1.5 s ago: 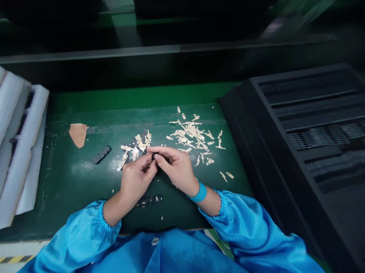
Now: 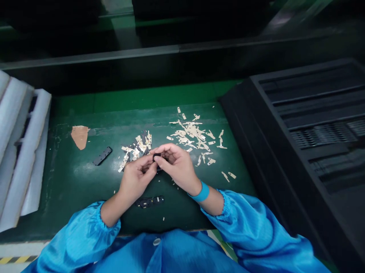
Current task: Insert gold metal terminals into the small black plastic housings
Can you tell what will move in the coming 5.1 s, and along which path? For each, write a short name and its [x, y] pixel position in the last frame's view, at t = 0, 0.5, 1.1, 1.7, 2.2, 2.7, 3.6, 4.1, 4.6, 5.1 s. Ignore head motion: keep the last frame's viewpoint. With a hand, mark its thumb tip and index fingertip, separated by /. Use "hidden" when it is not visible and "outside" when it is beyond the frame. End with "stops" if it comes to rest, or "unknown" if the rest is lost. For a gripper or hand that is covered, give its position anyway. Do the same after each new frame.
small black plastic housing: [157, 157] [152, 158] hidden hidden hidden hidden hidden [173, 162] [168, 158] hidden
gold and black terminal strip: hidden hidden [131, 153] [152, 152] [160, 151] [158, 153] [157, 153] [158, 159] [155, 155] [158, 157]
left hand: [156, 163]/[161, 161] [153, 156]/[151, 153] [127, 150]/[128, 150] [152, 154]/[155, 151] [160, 159]/[160, 153] [154, 155]/[160, 156] [156, 154]/[159, 152] [161, 162]/[161, 158] [158, 157]/[156, 159] [156, 164]/[160, 161]
right hand: [155, 157]/[156, 153] [161, 158]/[160, 153] [153, 202]/[158, 206] [165, 148]/[157, 142] [167, 154]/[168, 157] [160, 160]/[156, 153] [162, 156]/[161, 159] [162, 157]/[160, 162] [162, 157]/[159, 157] [161, 160]/[155, 158]

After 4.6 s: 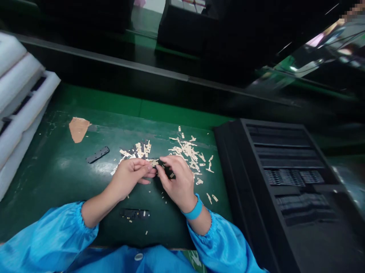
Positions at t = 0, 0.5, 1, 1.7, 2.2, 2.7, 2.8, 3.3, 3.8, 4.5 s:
small black plastic housing: [166, 169] hidden hidden [191, 161] [170, 169] hidden hidden hidden hidden [182, 166]
right hand: [161, 167]/[157, 166] [159, 169]/[153, 166] [160, 169]/[155, 165] [186, 154]/[182, 159] [159, 164]/[157, 166] [159, 168]/[154, 166] [159, 168]/[155, 168] [160, 170]/[154, 168] [162, 169]/[156, 171] [177, 160]/[171, 163]

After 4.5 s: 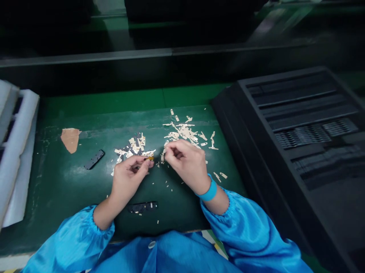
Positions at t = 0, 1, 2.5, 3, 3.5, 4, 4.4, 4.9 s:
small black plastic housing: [177, 153] [155, 164] [153, 158] stops
left hand: [149, 162]/[150, 160] [147, 175]/[152, 172] [157, 161]/[155, 154] [156, 164]/[154, 157] stops
right hand: [171, 148]/[166, 153] [152, 163]/[159, 173] [160, 159]/[162, 161] stops

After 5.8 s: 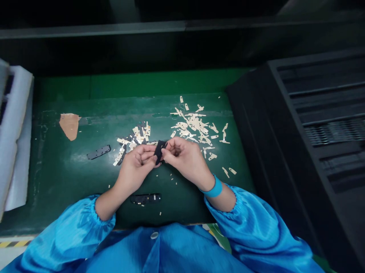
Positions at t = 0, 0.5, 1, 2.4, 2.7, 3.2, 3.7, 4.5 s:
small black plastic housing: [160, 151] [160, 150] [156, 149] [153, 154] [153, 155] [154, 155] [154, 155] [156, 154]
left hand: [161, 157]/[159, 150] [163, 156]/[158, 152] [160, 153]/[156, 152] [158, 156]/[159, 149] [156, 155]/[157, 150] [156, 155]/[159, 149] [157, 158]/[159, 150] [153, 158]/[158, 149]
right hand: [163, 152]/[166, 153] [163, 152]/[167, 154] [160, 150]/[163, 156] [162, 156]/[156, 159] stops

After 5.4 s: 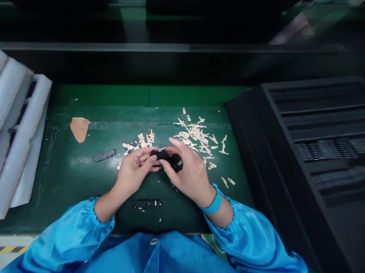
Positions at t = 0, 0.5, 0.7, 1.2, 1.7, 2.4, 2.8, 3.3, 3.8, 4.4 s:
left hand: [159, 157]/[159, 150] [156, 151]/[156, 153] [155, 151]/[156, 148] [163, 162]/[162, 158] [161, 161]/[160, 156] [159, 163]/[160, 156] [158, 163]/[162, 157] [160, 156]/[159, 152] [155, 151]/[151, 154] [158, 155]/[153, 152]
right hand: [164, 159]/[166, 142] [161, 161]/[164, 159] [162, 158]/[165, 158] [166, 158]/[163, 161] [168, 155]/[165, 154] [165, 159]/[163, 162] [166, 160]/[164, 163] [164, 161]/[165, 140] [162, 160]/[171, 157] [167, 157]/[159, 153]

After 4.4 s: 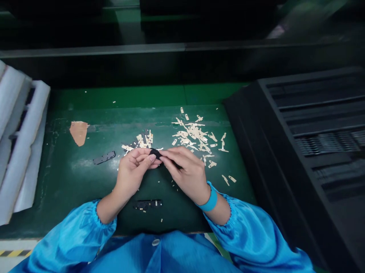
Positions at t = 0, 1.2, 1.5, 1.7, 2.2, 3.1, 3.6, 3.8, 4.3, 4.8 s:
small black plastic housing: [156, 155] [157, 155] [158, 158] [160, 161] [157, 154] [159, 158] [162, 158] [161, 157] stops
left hand: [157, 156]/[153, 153] [157, 158]/[153, 155] [156, 161]/[152, 149] [157, 161]/[155, 146] [152, 152]/[147, 150] [159, 165]/[164, 164] [159, 167]/[167, 156] [159, 165]/[163, 167] [157, 162]/[162, 158] [157, 164]/[163, 150]
right hand: [166, 157]/[158, 154] [165, 158]/[157, 154] [165, 160]/[157, 156] [164, 161]/[154, 154] [161, 161]/[161, 160] [164, 161]/[162, 165] [167, 165]/[166, 168] [166, 163]/[167, 165] [162, 159]/[159, 160] [165, 161]/[163, 164]

